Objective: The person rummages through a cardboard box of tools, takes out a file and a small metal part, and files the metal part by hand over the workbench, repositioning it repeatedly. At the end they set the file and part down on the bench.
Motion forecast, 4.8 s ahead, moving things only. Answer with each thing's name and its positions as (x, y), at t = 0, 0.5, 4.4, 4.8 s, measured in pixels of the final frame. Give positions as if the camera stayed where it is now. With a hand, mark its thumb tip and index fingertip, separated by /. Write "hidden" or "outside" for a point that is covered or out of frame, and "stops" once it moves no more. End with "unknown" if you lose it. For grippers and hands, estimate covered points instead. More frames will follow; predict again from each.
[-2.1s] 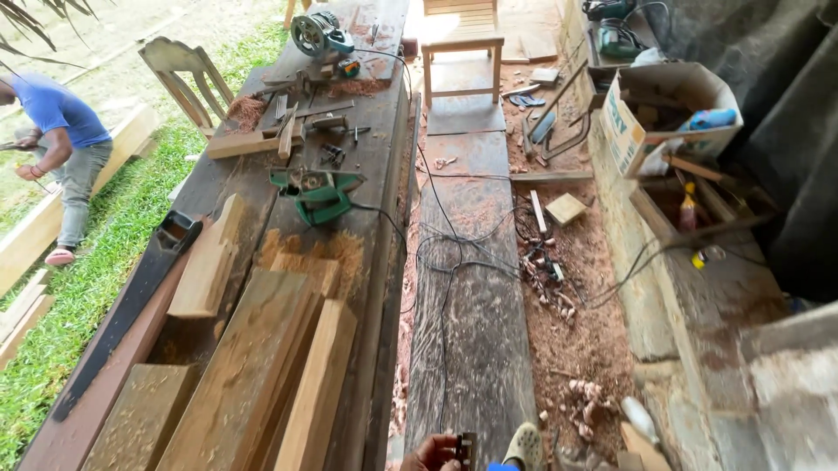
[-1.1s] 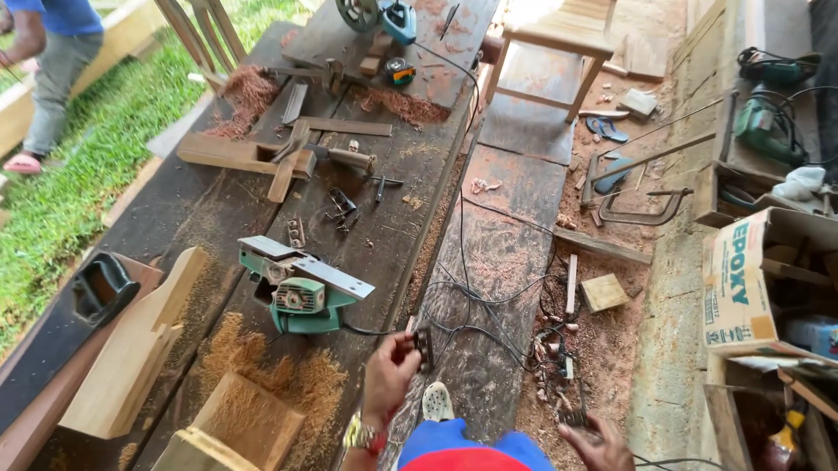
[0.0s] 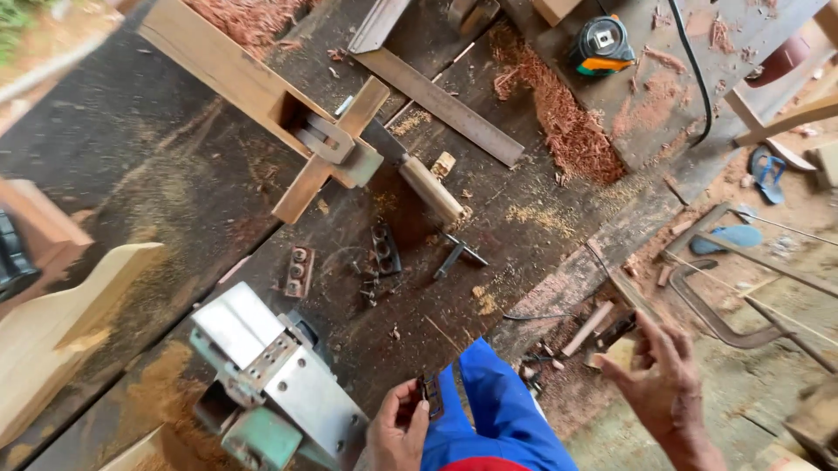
dark metal blade clamp: (429, 392) (440, 360) hidden hidden
dark metal blade clamp: (615, 330) (524, 268) hidden hidden
left hand: (423, 400)/(416, 381) (430, 370)/(418, 352) (465, 321)/(479, 303) (569, 366)/(587, 351)
right hand: (594, 359)/(638, 309) (511, 305)/(535, 244) outside outside

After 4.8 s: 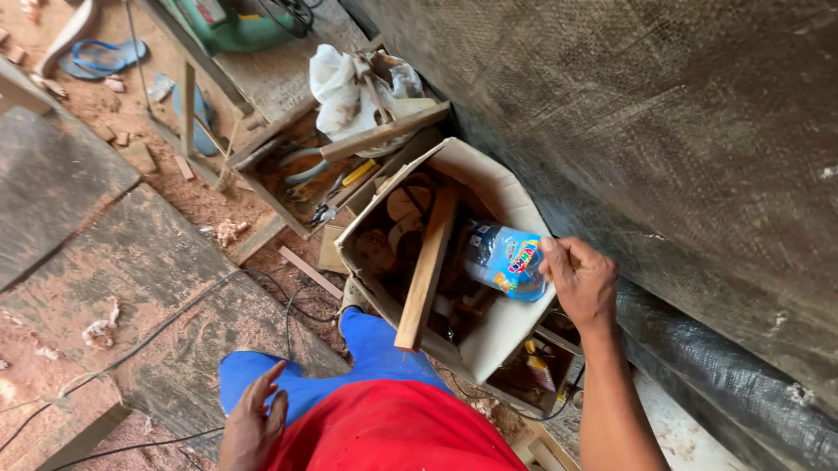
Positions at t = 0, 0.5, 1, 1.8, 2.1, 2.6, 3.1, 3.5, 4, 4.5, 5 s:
red-handled screwdriver: hidden hidden hidden hidden hidden hidden hidden hidden (477, 209) (523, 136) (516, 152)
wooden bar with metal bracket: (427, 268) (427, 268) (445, 236) (400, 234) (356, 229) (314, 244) (360, 256) (387, 259) (372, 242) (396, 241) (375, 243)
blue plastic packet: (507, 259) (507, 259) (529, 244) (526, 229) (514, 234) stops
left hand: (286, 395)/(282, 364) (423, 324)/(403, 287) (439, 291)/(423, 249) (361, 314)/(366, 265) (315, 323)/(318, 271) (260, 354)/(276, 301) (296, 379)/(299, 326) (281, 376)/(352, 325) (325, 337)/(341, 293) (342, 342)/(357, 294) (347, 278)/(362, 253)
right hand: (546, 241)/(546, 255) (550, 236)/(562, 225) (532, 250)/(572, 228) (526, 240)/(554, 213) (443, 224)/(440, 219) (428, 205)/(432, 195) (441, 196)/(443, 184) (429, 223)/(430, 187) (455, 200)/(464, 193) (523, 121)/(546, 94) (507, 160)/(525, 134)

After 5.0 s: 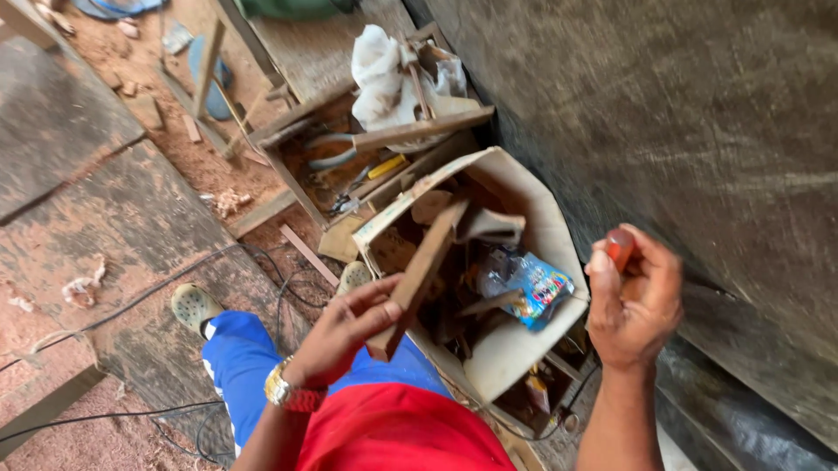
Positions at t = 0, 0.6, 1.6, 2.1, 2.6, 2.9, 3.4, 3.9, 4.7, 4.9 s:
red-handled screwdriver: (613, 251) (606, 282) (504, 288) (521, 278) (542, 265) (558, 259) (561, 295) (541, 223) (410, 96) (464, 117)
wooden bar with metal bracket: (419, 277) (409, 275) (401, 289) (403, 293) (408, 294) (409, 291) (408, 286) (420, 304) stops
white plastic bag: (380, 76) (380, 76) (380, 76) (380, 76) (380, 76) (380, 76) (380, 76) (380, 76) (407, 99) (436, 116)
left hand: (397, 315)/(406, 286) (389, 290)/(401, 267) (391, 305)/(397, 280) (396, 312)/(399, 282) (401, 312)/(402, 281) (400, 310)/(403, 279) (401, 305)/(402, 274) (401, 352)/(398, 357) (319, 364)/(311, 350) (305, 364)/(297, 351)
right hand: (601, 255)/(627, 238) (601, 272)/(638, 249) (447, 290)/(451, 289) (443, 292)/(445, 287) (498, 250)/(495, 245) (516, 237)/(521, 230) (506, 272)/(517, 257) (503, 216)/(516, 195) (381, 113)/(381, 53) (439, 117)/(433, 109)

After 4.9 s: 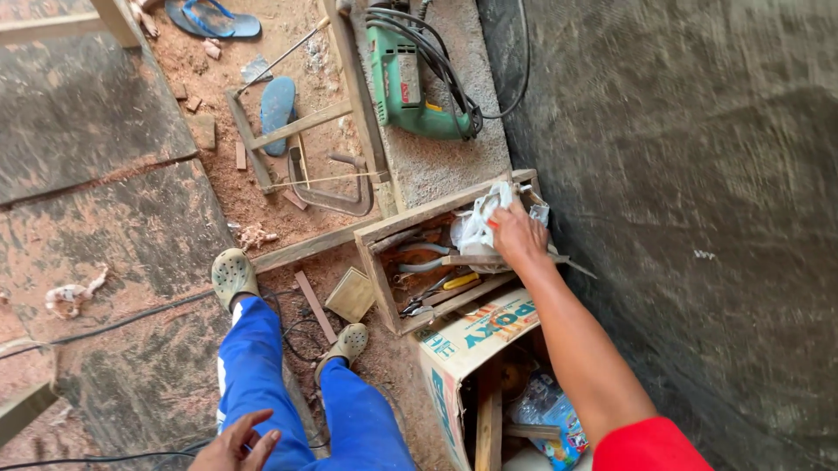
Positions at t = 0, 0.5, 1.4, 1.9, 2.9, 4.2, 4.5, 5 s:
black rectangular plate: hidden hidden hidden hidden hidden (321, 349) (277, 417) outside
red-handled screwdriver: (521, 239) (488, 237) (523, 229) (527, 222) (539, 221) (375, 325) (305, 366) (156, 454)
white plastic bag: (482, 222) (487, 221) (482, 227) (488, 225) (390, 208) (390, 208) hidden hidden
left hand: (278, 436)/(268, 416) (293, 428)/(285, 408) (290, 434)/(278, 416) (292, 430)/(282, 411) (305, 410)/(295, 391) (315, 349)/(330, 320) (283, 403)/(310, 375) outside
right hand: (499, 231)/(495, 222) (469, 223)/(470, 215) (478, 220)/(498, 194) (499, 216)/(494, 209) (501, 201)/(509, 196) (359, 338)/(349, 316) (247, 396)/(233, 367) outside/(128, 440)

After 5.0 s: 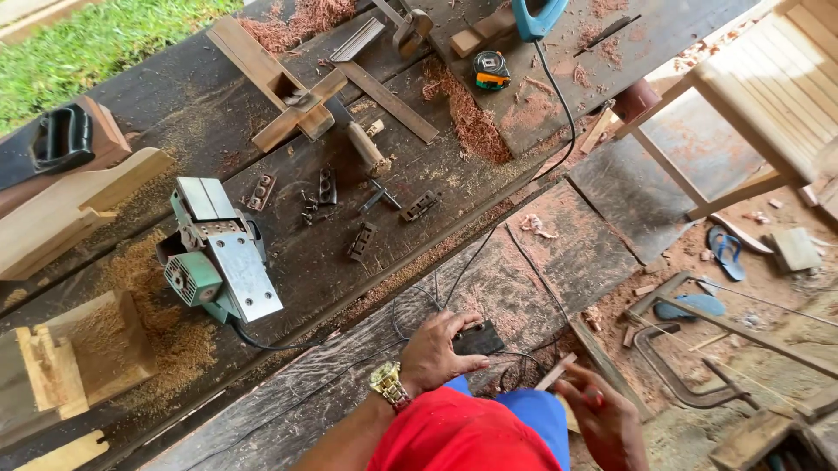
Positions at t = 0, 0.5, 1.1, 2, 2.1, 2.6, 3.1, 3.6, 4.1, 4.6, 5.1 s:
dark metal blade clamp: (419, 205) (419, 205) (419, 205) (459, 196) (453, 209) (506, 211) (527, 190) (518, 188) stops
black rectangular plate: (478, 340) (537, 251) (535, 182) (514, 163) (511, 165) (511, 138) (505, 147) hidden hidden hidden hidden
red-handled screwdriver: (598, 403) (580, 295) (584, 207) (551, 178) (545, 173) (551, 165) (568, 187) (553, 195) (544, 183) (607, 130) (574, 112)
left hand: (491, 369)/(482, 320) (545, 273)/(535, 223) (447, 185)/(434, 165) (461, 147)/(458, 146) (453, 153)/(451, 152) (497, 166)/(508, 152) (503, 151)/(496, 121) (513, 180)/(510, 124) stops
right hand: (563, 387)/(568, 367) (549, 268)/(556, 280) (547, 191)/(551, 193) (526, 169)/(529, 170) (520, 166)/(521, 170) (523, 169)/(522, 168) (542, 171)/(542, 176) (530, 172)/(532, 177) (521, 177)/(527, 181) (598, 116)/(594, 126) (584, 101)/(582, 109)

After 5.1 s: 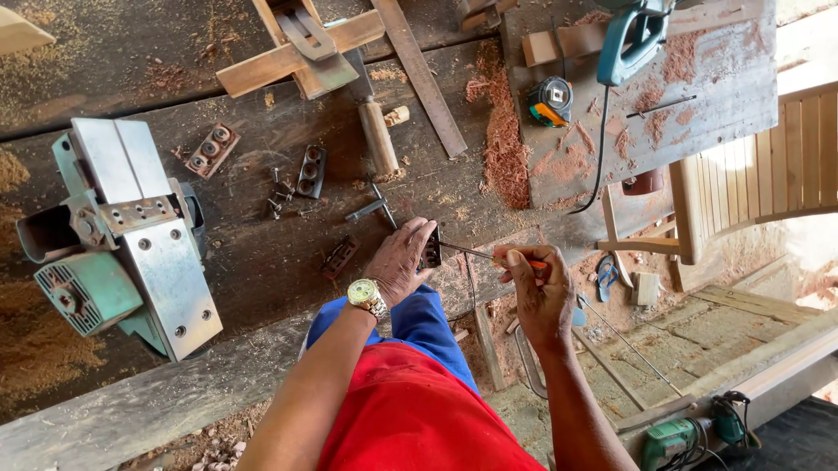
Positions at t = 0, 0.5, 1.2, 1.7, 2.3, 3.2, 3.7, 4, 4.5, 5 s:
dark metal blade clamp: (431, 249) (430, 247) (432, 240) (436, 234) (437, 217) (440, 215) (439, 226) stops
red-handled screwdriver: (504, 259) (500, 255) (500, 252) (499, 251) (502, 272) (505, 270) (499, 244) (509, 267) (514, 281) (514, 281)
left hand: (430, 273)/(432, 221) (430, 272)/(431, 223) (436, 264)/(434, 212) (438, 259)/(440, 210) (434, 245)/(442, 216) (431, 245)/(436, 235) (437, 255)/(439, 229) stops
right hand: (517, 253)/(513, 255) (511, 249)/(509, 250) (500, 250)/(514, 260) (498, 248)/(515, 270) (508, 269)/(499, 295) (503, 275)/(510, 281) (496, 252)/(506, 240) (512, 271)/(524, 276) (515, 283)/(529, 292) (515, 283)/(528, 289)

